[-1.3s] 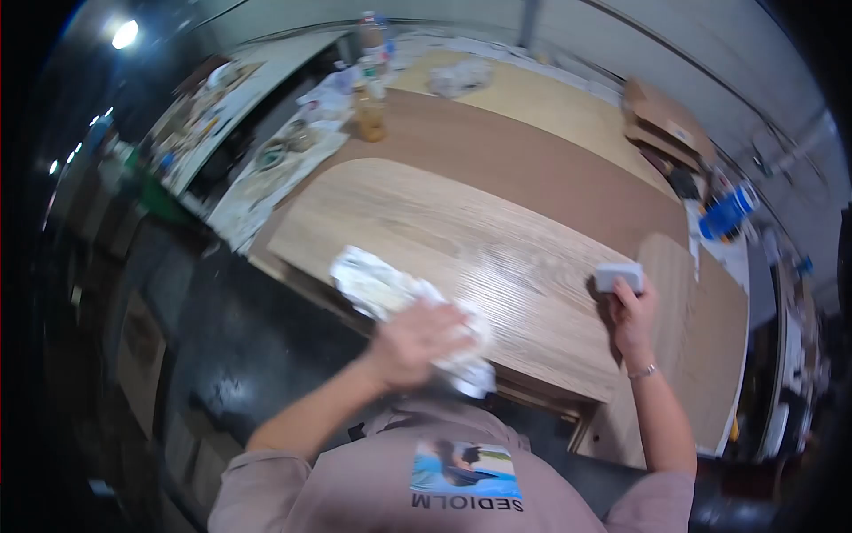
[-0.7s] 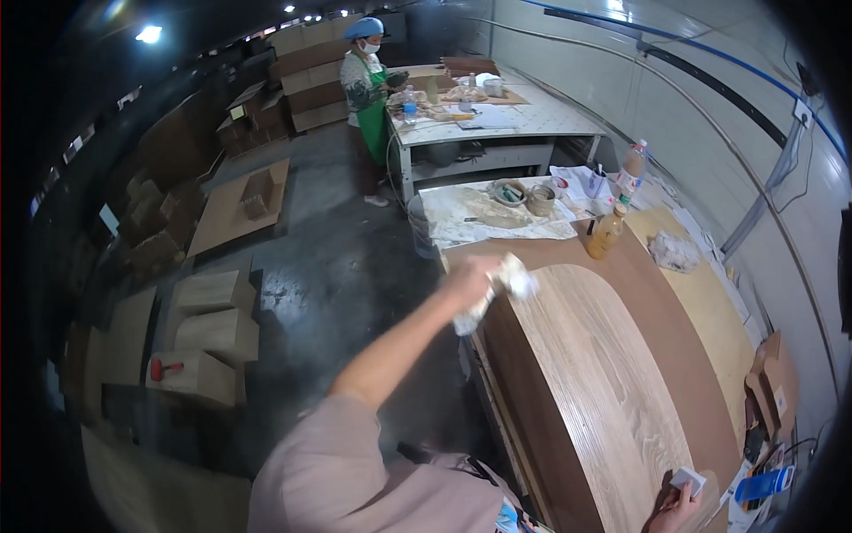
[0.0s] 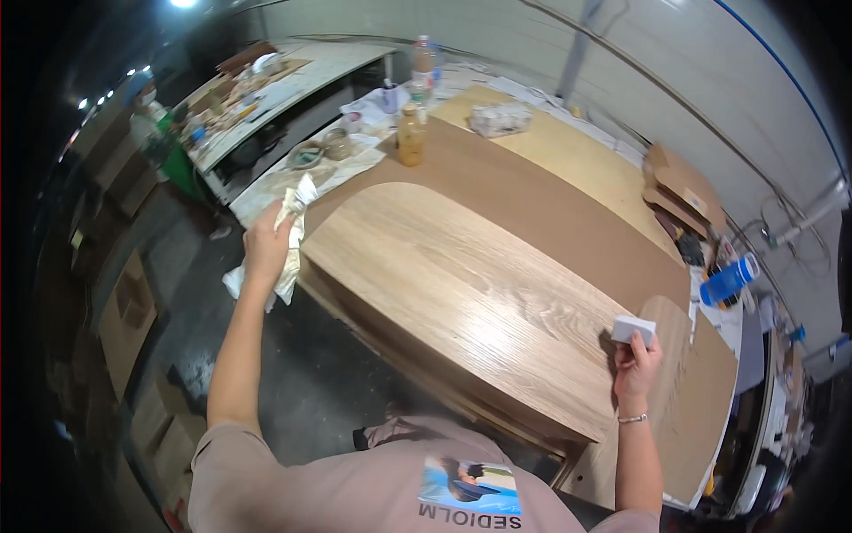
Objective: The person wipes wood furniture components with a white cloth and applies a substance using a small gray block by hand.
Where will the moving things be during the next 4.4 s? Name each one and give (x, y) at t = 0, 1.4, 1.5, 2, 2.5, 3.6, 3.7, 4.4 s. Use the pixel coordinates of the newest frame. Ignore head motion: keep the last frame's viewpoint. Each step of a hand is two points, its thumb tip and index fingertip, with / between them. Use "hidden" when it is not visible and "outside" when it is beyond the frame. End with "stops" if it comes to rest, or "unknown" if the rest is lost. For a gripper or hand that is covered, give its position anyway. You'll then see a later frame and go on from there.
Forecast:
white cloth: (282, 243) (495, 342) (411, 293) (470, 342) (250, 274) (230, 271) (232, 273) (285, 258)
small gray block: (634, 330) (683, 408) (678, 403) (516, 369) (237, 224) (223, 233) (225, 235) (287, 220)
wood panel with rounded corner: (466, 293) (466, 293) (466, 293) (466, 293) (477, 286) (482, 248) (481, 250) (463, 286)
left hand: (290, 218)/(286, 202) (482, 371)/(520, 372) (399, 299)/(433, 289) (502, 386)/(527, 343) (226, 243)/(225, 224) (207, 244)/(217, 235) (210, 245)/(219, 237) (271, 229)/(278, 219)
right hand: (634, 331)/(634, 327) (685, 410)/(683, 406) (679, 405)/(681, 397) (518, 371)/(528, 344) (438, 354)/(466, 299) (543, 178)/(556, 193) (539, 183)/(552, 199) (512, 239)/(524, 244)

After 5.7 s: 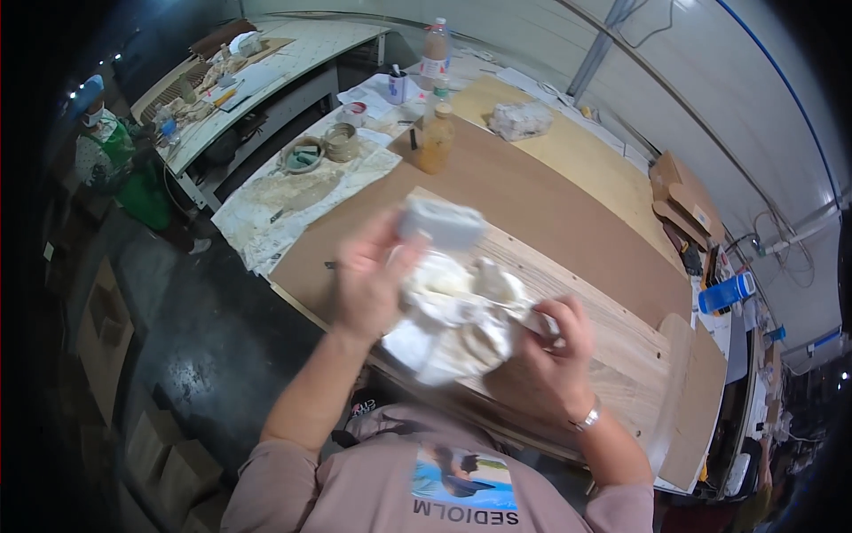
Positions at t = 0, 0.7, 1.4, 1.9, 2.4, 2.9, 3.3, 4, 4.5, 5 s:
white cloth: (453, 317) (475, 298) (482, 296) (484, 300) (515, 285) (509, 279) (508, 279) (510, 279) (525, 277) (554, 283)
small gray block: (441, 224) (308, 195) (314, 189) (330, 174) (385, 188) (406, 181) (418, 169) (359, 253) (313, 246) (324, 250)
wood panel with rounded corner: (513, 326) (526, 318) (527, 320) (527, 329) (511, 339) (508, 338) (505, 339) (502, 341) (508, 337) (497, 318)
left hand: (421, 241)/(420, 214) (309, 201)/(306, 189) (317, 197)/(313, 186) (325, 171)/(333, 173) (380, 198)/(387, 181) (403, 197)/(406, 175) (414, 181)/(419, 162) (355, 255)/(369, 236) (304, 256)/(313, 229) (328, 263)/(320, 234)
right hand: (533, 334)/(542, 311) (493, 305)/(506, 277) (494, 305)/(499, 281) (501, 298)/(502, 285) (525, 278)/(532, 265) (518, 275)/(530, 264) (518, 275)/(528, 264) (519, 276)/(528, 264) (535, 270)/(547, 258) (556, 279)/(569, 272)

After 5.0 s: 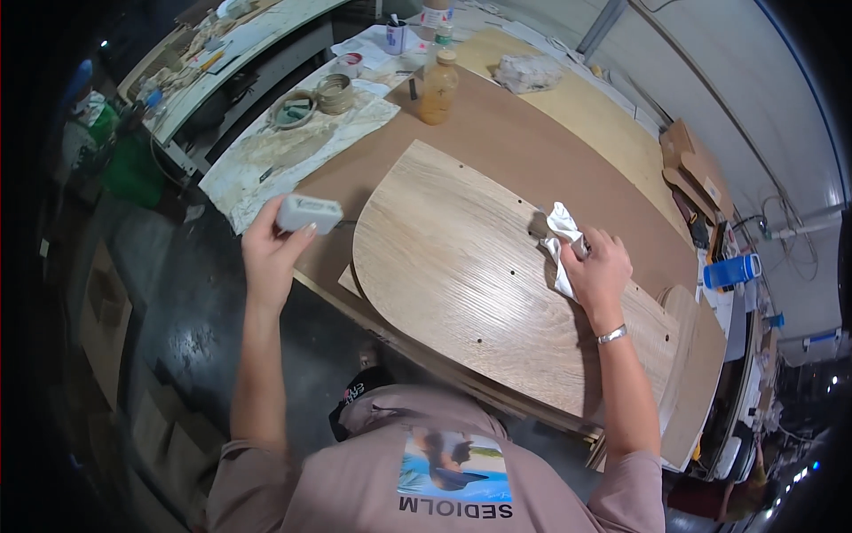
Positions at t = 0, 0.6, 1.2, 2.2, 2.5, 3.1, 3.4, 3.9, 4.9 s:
white cloth: (563, 247) (565, 243) (559, 240) (563, 241) (569, 239) (609, 271) (605, 273) (595, 270) (604, 280)
small gray block: (309, 213) (325, 256) (327, 223) (332, 194) (389, 318) (528, 410) (532, 404) (630, 451) (421, 371)
wood panel with rounded corner: (499, 280) (510, 279) (502, 277) (506, 275) (512, 275) (508, 304) (536, 318) (539, 323) (530, 323)
left hand: (314, 227)/(304, 195) (324, 263)/(329, 230) (334, 250)/(328, 221) (339, 212)/(333, 185) (399, 331)/(388, 306) (516, 405)/(505, 394) (539, 406)/(532, 399) (621, 449)/(629, 441) (446, 372)/(431, 368)
right hand: (565, 242)/(580, 236) (572, 242)/(585, 243) (567, 238)/(581, 237) (571, 238)/(585, 239) (572, 235)/(587, 238) (617, 270)/(623, 261) (611, 272)/(618, 267) (607, 269)/(611, 260) (613, 278)/(619, 273)

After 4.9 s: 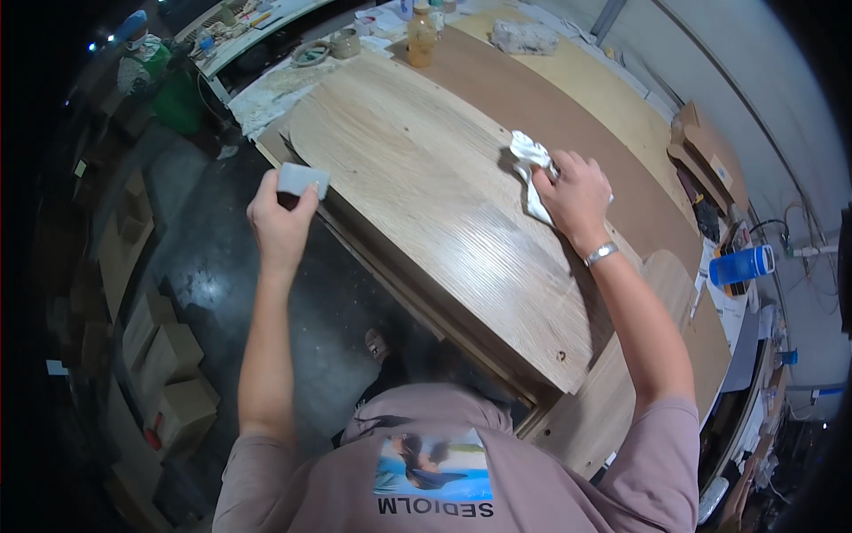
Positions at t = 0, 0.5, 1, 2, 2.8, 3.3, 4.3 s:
white cloth: (534, 173) (539, 177) (539, 177) (626, 190) (650, 443) (649, 416) (540, 338)
small gray block: (302, 181) (258, 125) (339, 211) (575, 379) (631, 327) (635, 208) (631, 220)
wood panel with rounded corner: (453, 213) (442, 197) (457, 201) (462, 215) stops
left hand: (324, 192)/(313, 185) (268, 128)/(254, 123) (358, 225)/(343, 210) (557, 383)/(592, 368) (610, 331)/(633, 321) (633, 221)/(635, 206) (638, 235)/(629, 214)
right hand: (543, 170)/(554, 171) (545, 173)/(558, 167) (547, 173)/(558, 168) (638, 191)/(641, 179) (657, 442)/(667, 434) (647, 413)/(665, 404) (524, 341)/(542, 325)

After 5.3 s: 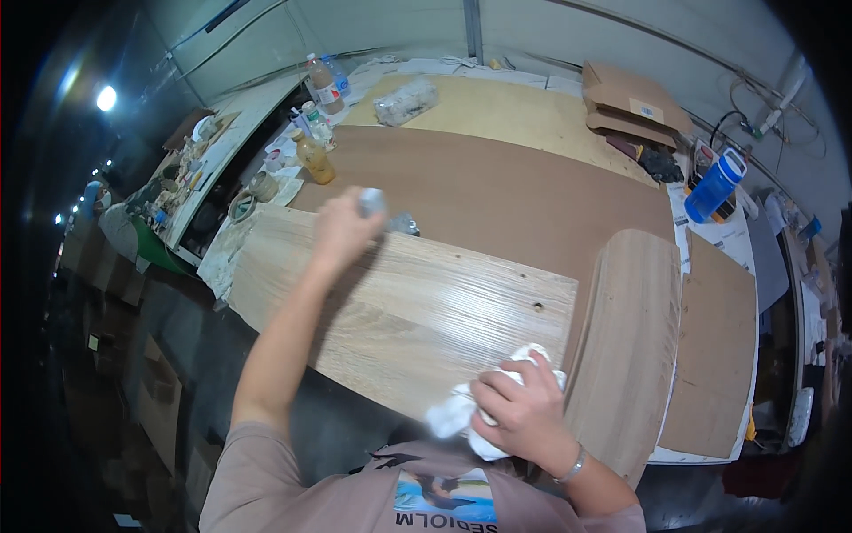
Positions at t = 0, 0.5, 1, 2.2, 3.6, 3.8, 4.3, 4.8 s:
white cloth: (490, 404) (489, 401) (496, 401) (458, 364) (541, 318) (575, 387) (336, 319) (358, 324)
small gray block: (371, 203) (290, 186) (283, 182) (280, 199) (276, 201) (275, 196) (344, 242) (480, 316)
left hand: (383, 215)/(370, 205) (296, 192)/(289, 183) (280, 190)/(276, 181) (278, 198)/(281, 200) (275, 200)/(278, 203) (272, 197)/(275, 199) (330, 251)/(341, 223) (394, 357)/(420, 298)
right hand: (480, 409)/(480, 390) (499, 409)/(502, 388) (499, 409)/(511, 387) (471, 363)/(474, 336) (565, 337)/(584, 308) (580, 399)/(594, 381) (367, 308)/(380, 254) (469, 316)/(490, 308)

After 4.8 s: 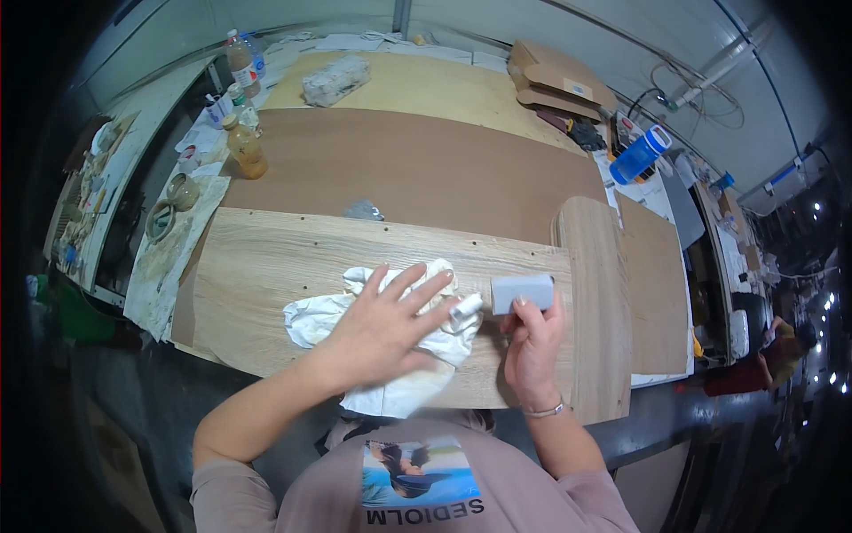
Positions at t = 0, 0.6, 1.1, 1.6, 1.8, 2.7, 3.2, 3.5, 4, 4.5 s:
white cloth: (389, 333) (276, 236) (187, 234) (194, 283) (177, 321) (432, 386) (226, 342) (315, 366) (554, 429) (310, 420)
small gray block: (522, 294) (522, 302) (519, 300) (519, 301) (521, 299) (518, 296) (518, 295) (530, 245) (514, 261) (523, 265)
left hand: (427, 356)/(446, 289) (278, 218)/(282, 194) (181, 238)/(171, 212) (207, 299)/(209, 282) (200, 328)/(201, 318) (459, 417)/(477, 400) (244, 369)/(251, 344) (329, 403)/(349, 376) (559, 465)/(566, 460) (311, 437)/(318, 416)
right hand: (515, 297)/(525, 285) (517, 304)/(526, 293) (514, 301)/(524, 286) (518, 303)/(528, 287) (518, 304)/(528, 286) (517, 300)/(521, 288) (516, 299)/(522, 287) (525, 251)/(528, 238) (510, 272)/(509, 259) (520, 279)/(518, 260)

